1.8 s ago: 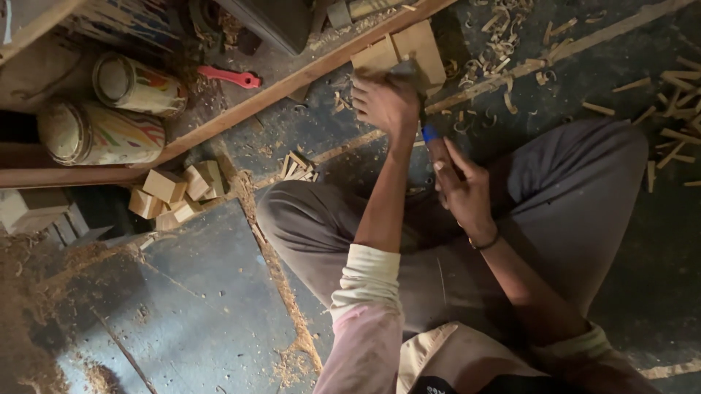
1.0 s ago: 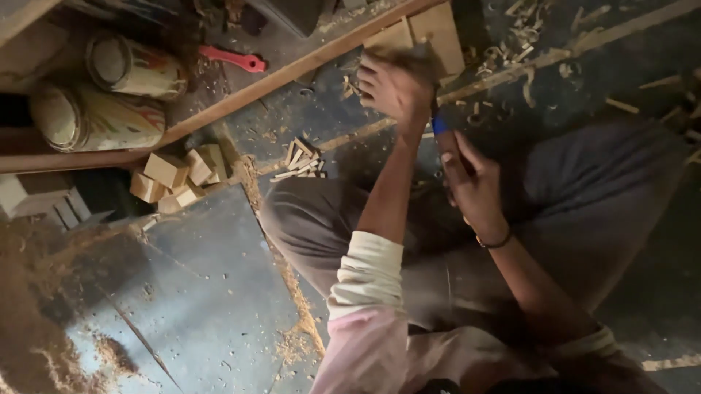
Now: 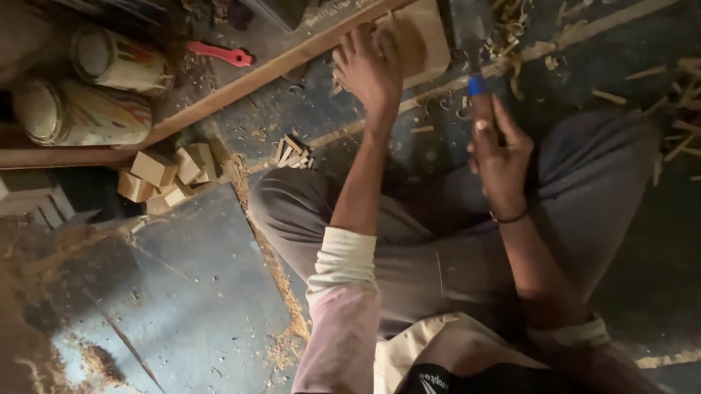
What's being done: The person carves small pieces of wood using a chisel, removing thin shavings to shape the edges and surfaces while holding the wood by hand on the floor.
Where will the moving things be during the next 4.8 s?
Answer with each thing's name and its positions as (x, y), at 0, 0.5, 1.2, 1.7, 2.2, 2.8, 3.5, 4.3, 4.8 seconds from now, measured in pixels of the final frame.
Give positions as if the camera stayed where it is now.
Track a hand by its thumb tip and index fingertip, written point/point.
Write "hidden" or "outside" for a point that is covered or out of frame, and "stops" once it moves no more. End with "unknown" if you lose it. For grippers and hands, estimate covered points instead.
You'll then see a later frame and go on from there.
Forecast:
wide chisel with wooden handle and blue collar: (476, 85) (463, 91) (427, 118) (417, 108) (422, 89) (464, 87) (477, 79) (451, 95) (411, 106)
small wooden peg: (391, 23) (383, 20) (387, 18) (385, 25) (388, 20) (392, 14) (546, 89) hidden hidden
left hand: (381, 33)/(364, 24) (383, 29)/(375, 30) (386, 15)/(367, 18) (377, 45)/(332, 50) (374, 37)/(334, 38) (387, 27)/(375, 11) (551, 144)/(573, 102) (437, 150)/(430, 122) (337, 280)/(315, 268)
right hand: (479, 121)/(488, 94) (469, 126)/(476, 99) (439, 151)/(443, 123) (428, 136)/(432, 114) (434, 115)/(434, 92) (473, 120)/(475, 98) (475, 121)/(476, 111) (454, 124)/(454, 103) (415, 148)/(417, 119)

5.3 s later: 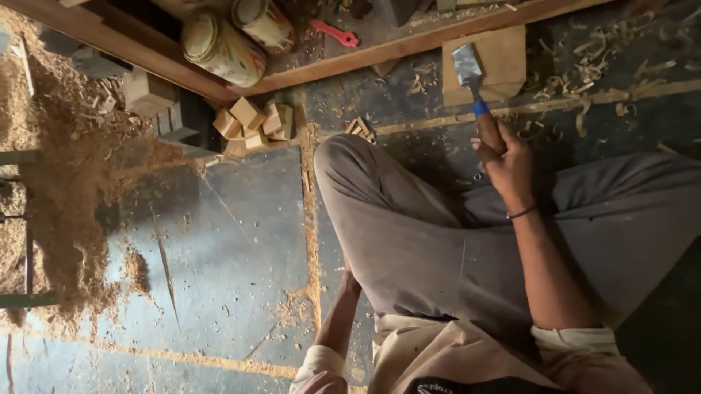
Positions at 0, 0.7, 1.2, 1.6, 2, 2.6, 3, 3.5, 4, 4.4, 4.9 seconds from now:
wide chisel with wooden handle and blue collar: (480, 107) (478, 109) (491, 97) (512, 95) (528, 93) (526, 91) (527, 92) (525, 95) stops
small wooden peg: hidden hidden (312, 181) (443, 72) (477, 42) (477, 49) (473, 41) (477, 109) (481, 88) (487, 39) (484, 34)
small wooden peg: hidden hidden (311, 179) (446, 65) (459, 53) (479, 33) (478, 34) (476, 36) (476, 36) (476, 36) hidden
left hand: (365, 240)/(368, 228) (341, 210)/(340, 202) (316, 189)/(314, 188) (437, 89)/(433, 89) (476, 52)/(467, 44) (470, 66)/(463, 55) (459, 55)/(469, 41) (468, 119)/(466, 112) (475, 98)/(470, 93) (484, 52)/(481, 51) (484, 37)/(472, 43)
right hand: (474, 143)/(487, 118) (476, 145)/(488, 117) (488, 134)/(500, 111) (507, 130)/(517, 108) (517, 127)/(531, 109) (517, 125)/(529, 107) (517, 127)/(532, 109) (516, 128)/(529, 110) (518, 128)/(532, 110) (516, 130)/(534, 111) (513, 132)/(533, 114)

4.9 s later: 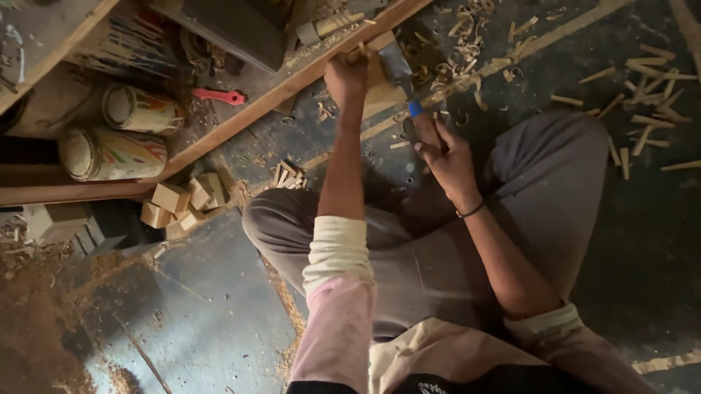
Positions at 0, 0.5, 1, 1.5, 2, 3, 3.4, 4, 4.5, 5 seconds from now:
wide chisel with wooden handle and blue collar: (414, 108) (413, 111) (413, 114) (412, 115) (403, 125) (389, 101) (426, 113) (418, 121) (412, 132) (402, 136)
small wooden peg: (363, 50) (365, 51) (359, 55) (364, 60) (364, 52) (363, 59) (363, 62) (365, 62) (363, 58) (360, 72)
left hand: (363, 54)/(355, 61) (361, 46)/(354, 46) (361, 59)/(356, 63) (364, 60)/(349, 68) (361, 50)/(344, 59) (358, 67)/(324, 69) (374, 74)/(361, 71) (374, 66)/(361, 73) (363, 59)/(354, 55) (373, 83)/(337, 87)
right hand: (419, 145)/(431, 118) (419, 148)/(431, 120) (418, 150)/(429, 124) (418, 150)/(429, 119) (410, 159)/(419, 128) (399, 130)/(404, 99) (429, 146)/(439, 118) (426, 153)/(434, 126) (421, 168)/(428, 138) (410, 168)/(417, 139)

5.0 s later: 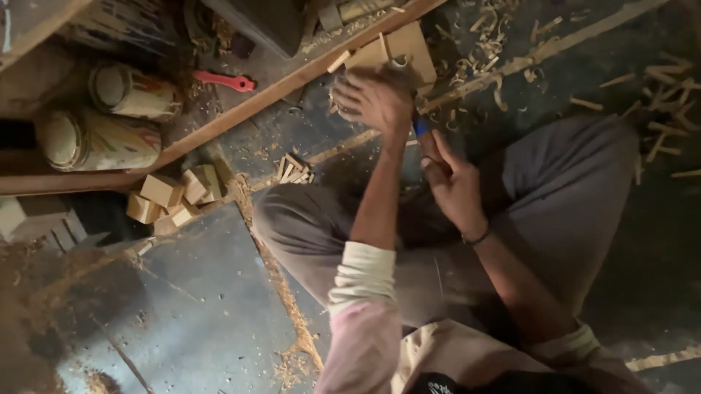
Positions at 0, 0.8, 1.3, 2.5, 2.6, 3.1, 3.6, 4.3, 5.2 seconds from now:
wide chisel with wooden handle and blue collar: (419, 127) (406, 119) (414, 123) (412, 136) (408, 131) (401, 108) (460, 116) (465, 118) (423, 126)
small wooden peg: (384, 46) (384, 46) (384, 46) (384, 46) (384, 46) hidden hidden (453, 166) hidden
left hand: (382, 66)/(342, 67) (367, 61)/(338, 65) (375, 69)/(348, 71) (373, 81)/(342, 86) (375, 85)/(339, 87) (368, 68)/(343, 70) (396, 45)/(370, 44) (441, 159)/(447, 144) (478, 113)/(482, 99)
right hand: (426, 162)/(435, 132) (412, 153)/(417, 123) (421, 153)/(423, 122) (417, 169)/(425, 139) (417, 166)/(424, 137) (414, 137)/(416, 107) (465, 149)/(475, 121) (467, 151)/(472, 126) (430, 156)/(439, 138)

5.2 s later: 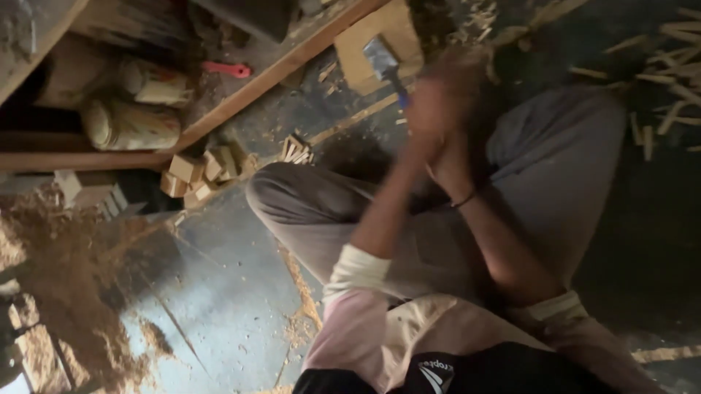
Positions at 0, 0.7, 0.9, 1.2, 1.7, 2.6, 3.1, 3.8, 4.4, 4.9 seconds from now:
wide chisel with wooden handle and blue collar: (404, 101) (411, 92) (411, 92) (411, 95) (424, 98) (410, 101) (405, 97) (412, 74) (425, 90) (462, 68)
small wooden peg: (328, 72) (333, 44) (335, 34) (355, 30) (377, 21) (380, 8) (383, 18) (380, 17) (378, 16) (412, 102)
left hand: (461, 85)/(464, 71) (329, 55)/(327, 51) (332, 46)/(332, 43) (352, 39)/(347, 37) (373, 19)/(364, 30) (374, 9)/(349, 15) (379, 40)/(335, 47) (365, 29)/(336, 40) (373, 30)/(370, 26) (410, 113)/(409, 101)
right hand: (412, 130)/(422, 113) (420, 125)/(429, 96) (418, 124)/(430, 97) (419, 123)/(431, 97) (432, 127)/(444, 103) (419, 135)/(427, 104) (411, 125)/(419, 96) (422, 107)/(432, 79) (431, 124)/(442, 95) (454, 101)/(467, 74)

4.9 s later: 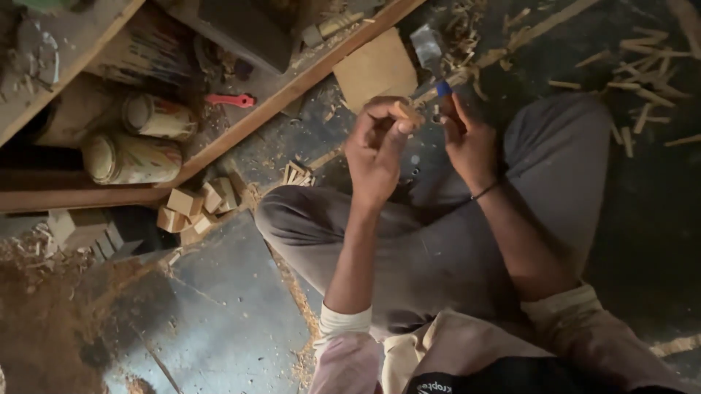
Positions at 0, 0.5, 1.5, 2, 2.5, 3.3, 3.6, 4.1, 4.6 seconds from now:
wide chisel with wooden handle and blue collar: (442, 89) (411, 109) (418, 100) (427, 144) (393, 135) (378, 116) (380, 117) (388, 117) (378, 134)
small wooden peg: (406, 113) (491, 129) hidden hidden hidden hidden hidden hidden hidden
left hand: (406, 121)/(404, 111) (493, 132)/(494, 118) (508, 133)/(528, 104) (280, 270)/(264, 264) (307, 259)/(299, 249) (325, 229)/(304, 213) (285, 226)/(262, 223) (280, 270)/(273, 268) (268, 258)/(266, 256)
right hand: (438, 117)/(447, 94) (423, 127)/(430, 109) (440, 115)/(466, 90) (436, 164)/(441, 145) (406, 152)/(405, 133) (395, 134)/(390, 116) (395, 134)/(390, 115) (407, 139)/(400, 116) (391, 153)/(391, 131)

